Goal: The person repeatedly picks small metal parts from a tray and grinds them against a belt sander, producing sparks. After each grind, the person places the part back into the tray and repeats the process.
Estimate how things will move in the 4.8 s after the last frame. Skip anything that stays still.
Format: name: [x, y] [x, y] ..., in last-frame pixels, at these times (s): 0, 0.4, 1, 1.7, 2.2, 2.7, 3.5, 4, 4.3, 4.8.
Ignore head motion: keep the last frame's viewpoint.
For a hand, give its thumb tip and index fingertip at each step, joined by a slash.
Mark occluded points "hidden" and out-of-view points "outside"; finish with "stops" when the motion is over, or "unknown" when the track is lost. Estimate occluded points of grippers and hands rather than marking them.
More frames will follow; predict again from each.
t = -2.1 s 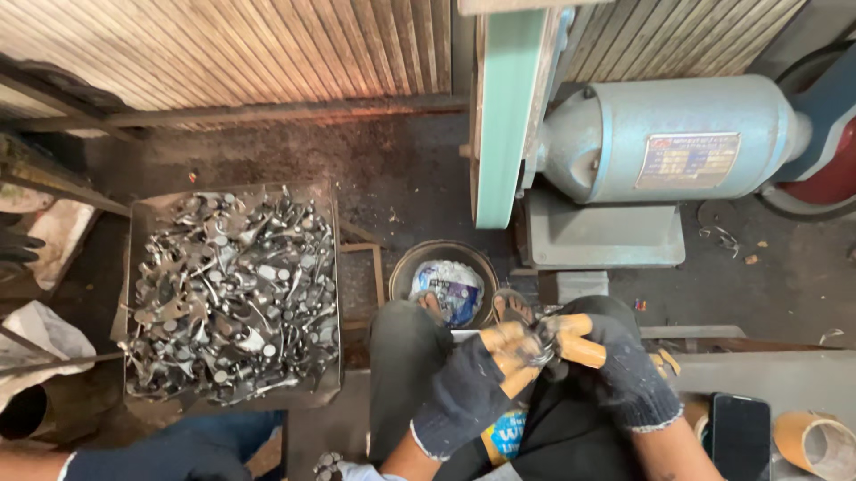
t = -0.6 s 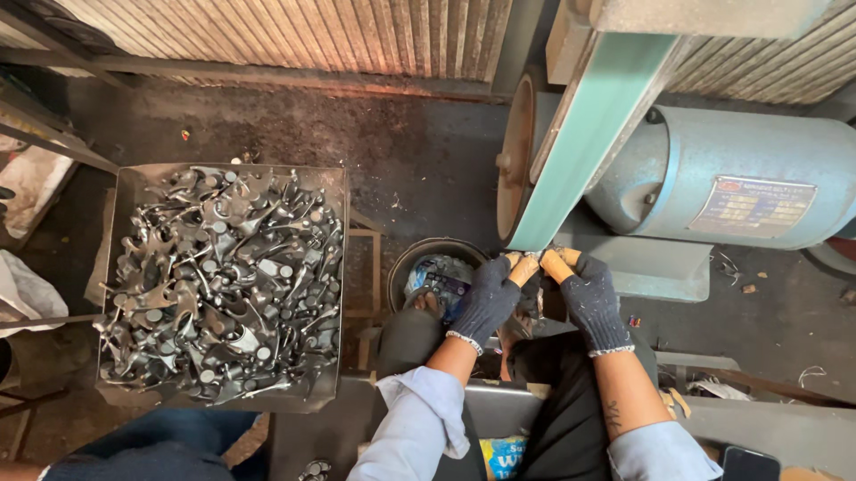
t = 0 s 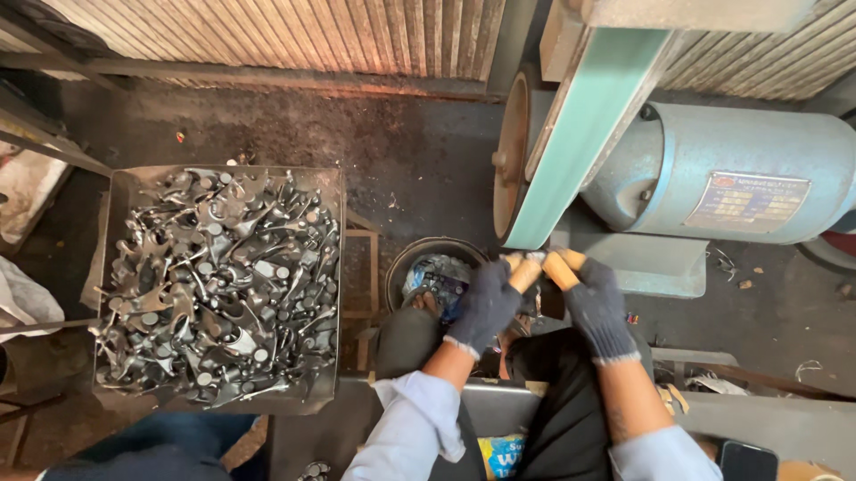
small metal part with round boss: [535, 257] [569, 378] [440, 439] hidden hidden hidden hidden hidden hidden hidden
small metal part with round boss: hidden hidden hidden [315, 441] [498, 359] [538, 277] [538, 248] [537, 246] [541, 248] [576, 367]
left hand: [533, 273]/[524, 274] [562, 395]/[556, 361] [435, 475]/[424, 459] [352, 465]/[353, 459] [484, 366]/[482, 347] [528, 283]/[533, 280] [530, 255]/[539, 253] [531, 253]/[539, 254] [536, 257]/[542, 260] [559, 387]/[562, 368]
right hand: [549, 258]/[549, 253] [587, 385]/[584, 359] [492, 451]/[480, 411] [475, 402]/[469, 368] [510, 360]/[504, 337] [559, 271]/[539, 270] [553, 233]/[535, 233] [548, 226]/[527, 226] [558, 236]/[540, 234] [592, 356]/[575, 348]

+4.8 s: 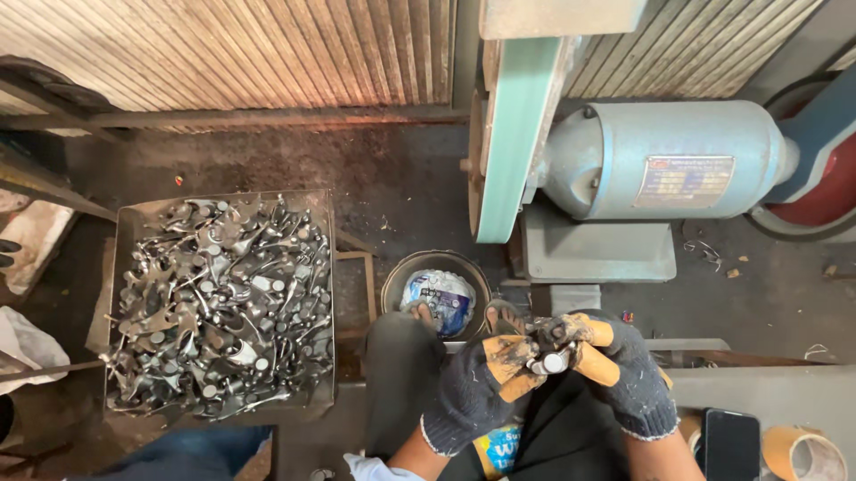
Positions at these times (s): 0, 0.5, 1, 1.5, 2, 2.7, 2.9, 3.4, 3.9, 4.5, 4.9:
small metal part with round boss: [552, 358] [521, 341] [522, 298] [519, 272] [509, 251] [532, 275] [551, 343] [457, 386] hidden hidden hidden
small metal part with round boss: hidden hidden hidden hidden hidden hidden hidden hidden hidden [361, 378] [508, 338]
left hand: [538, 379]/[538, 359] [527, 359]/[526, 338] [513, 307]/[517, 297] [511, 283]/[510, 272] [502, 260]/[507, 250] [523, 294]/[521, 279] [541, 363]/[533, 342] [451, 427]/[444, 407] outside [389, 396]/[376, 382] [509, 348]/[506, 331]
right hand: [567, 345]/[551, 341] [541, 340]/[524, 345] [533, 308]/[535, 291] [534, 279]/[529, 269] [516, 251]/[508, 257] [545, 281]/[537, 268] [562, 340]/[551, 326] [492, 416]/[477, 386] [470, 413]/[462, 374] [457, 412]/[451, 374] [521, 351]/[512, 334]

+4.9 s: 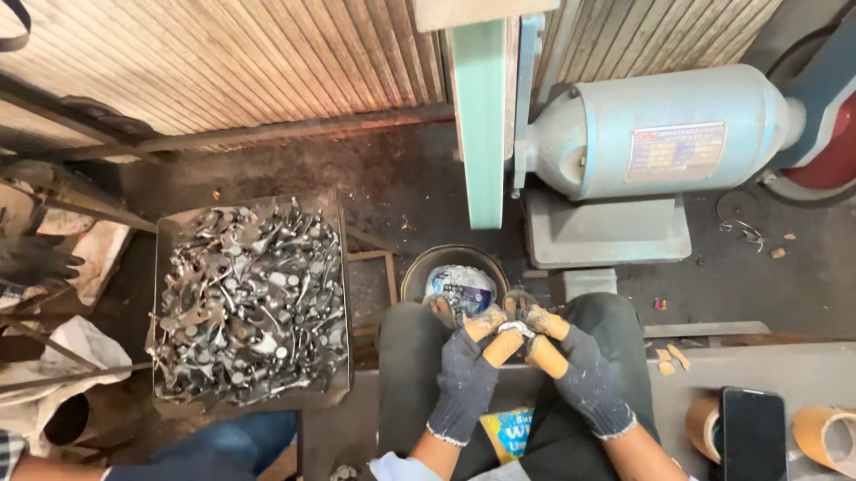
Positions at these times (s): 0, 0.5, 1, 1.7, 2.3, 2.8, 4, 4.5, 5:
small metal part with round boss: [516, 329] [526, 299] [513, 242] [514, 235] [534, 275] [555, 343] [516, 234] [516, 232] [541, 275]
left hand: [516, 338]/[513, 321] [522, 312]/[518, 291] [515, 246]/[517, 242] [509, 246]/[509, 241] [524, 292]/[524, 273] [546, 358]/[534, 327] [514, 240]/[524, 243] [517, 239]/[525, 240] [529, 292]/[529, 272]
right hand: [530, 341]/[521, 325] [545, 307]/[540, 293] [523, 237]/[524, 244] [517, 225]/[517, 239] [550, 278]/[550, 261] [568, 344]/[563, 323] [515, 201]/[500, 219] [512, 197]/[506, 218] [552, 253]/[541, 254]

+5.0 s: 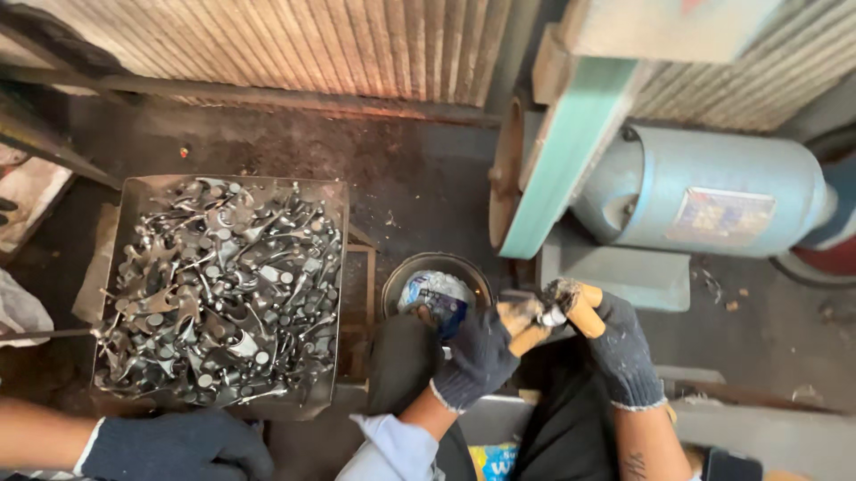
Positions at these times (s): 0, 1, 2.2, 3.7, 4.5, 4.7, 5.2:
small metal part with round boss: [551, 315] [530, 267] [548, 271] [528, 269] [526, 266] [527, 267] [567, 369]
left hand: [538, 332]/[542, 312] [524, 269]/[532, 265] [544, 278]/[552, 277] [523, 272]/[532, 269] [522, 266]/[531, 271] [521, 265]/[530, 273] [558, 393]/[566, 377]
right hand: [566, 295]/[551, 292] [539, 239]/[523, 246] [559, 247]/[540, 255] [539, 243]/[520, 255] [540, 237]/[525, 245] [539, 237]/[525, 243] [574, 353]/[564, 354]

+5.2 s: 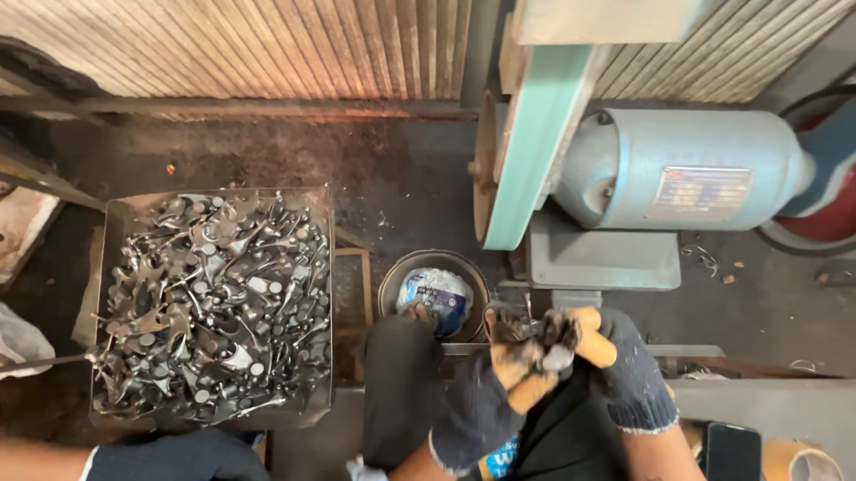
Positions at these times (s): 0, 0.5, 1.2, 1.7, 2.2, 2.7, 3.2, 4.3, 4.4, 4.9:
small metal part with round boss: [556, 355] [551, 460] outside hidden hidden hidden hidden hidden hidden hidden
small metal part with round boss: hidden hidden hidden hidden hidden [449, 386] [522, 344] [515, 254] [515, 254] [533, 267]
left hand: [548, 380]/[555, 364] outside/[527, 463] outside outside outside/[308, 472] [440, 401]/[433, 377] [515, 361]/[515, 344] [509, 260]/[507, 256] [504, 261]/[499, 257] [525, 283]/[524, 269]
right hand: [563, 339]/[554, 341] [560, 436]/[546, 422] outside/[433, 478] [421, 476]/[419, 468] [429, 454]/[426, 455] [455, 420]/[456, 378] [540, 354]/[528, 334] [517, 247]/[509, 251] [517, 246]/[509, 250] [543, 269]/[542, 252]

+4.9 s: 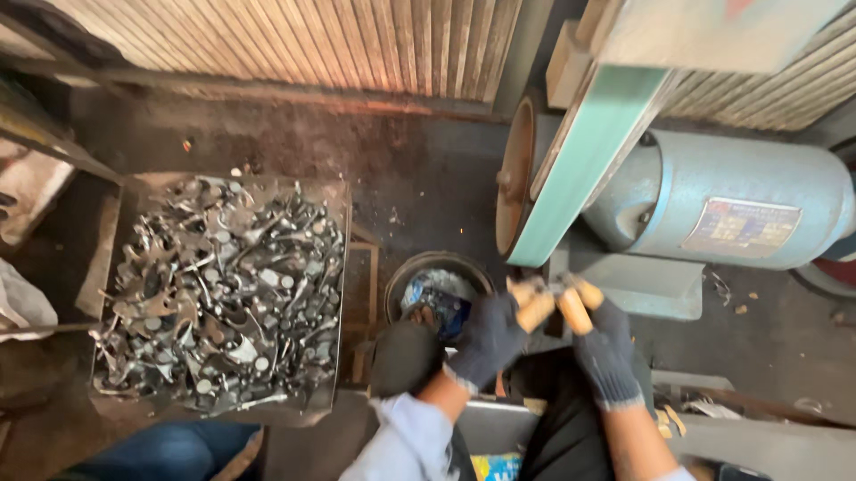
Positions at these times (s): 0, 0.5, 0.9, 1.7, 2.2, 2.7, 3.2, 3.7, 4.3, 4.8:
small metal part with round boss: [554, 287] [582, 418] [561, 402] [542, 304] [537, 271] [537, 271] [541, 274] [590, 419] [546, 288] [537, 271]
left hand: [545, 304]/[544, 289] [565, 430]/[559, 405] [562, 430]/[568, 406] [526, 310]/[536, 299] [527, 274]/[536, 276] [529, 274]/[536, 277] [536, 280]/[545, 284] [571, 439]/[566, 408] [539, 296]/[546, 285] [529, 276]/[536, 269]
right hand: [565, 291]/[564, 272] [592, 425]/[587, 395] [574, 381]/[566, 396] [554, 305]/[540, 292] [550, 253]/[531, 254] [548, 249]/[530, 249] [544, 271]/[540, 261] [604, 404]/[584, 382] [550, 280]/[536, 274] [551, 250]/[529, 252]

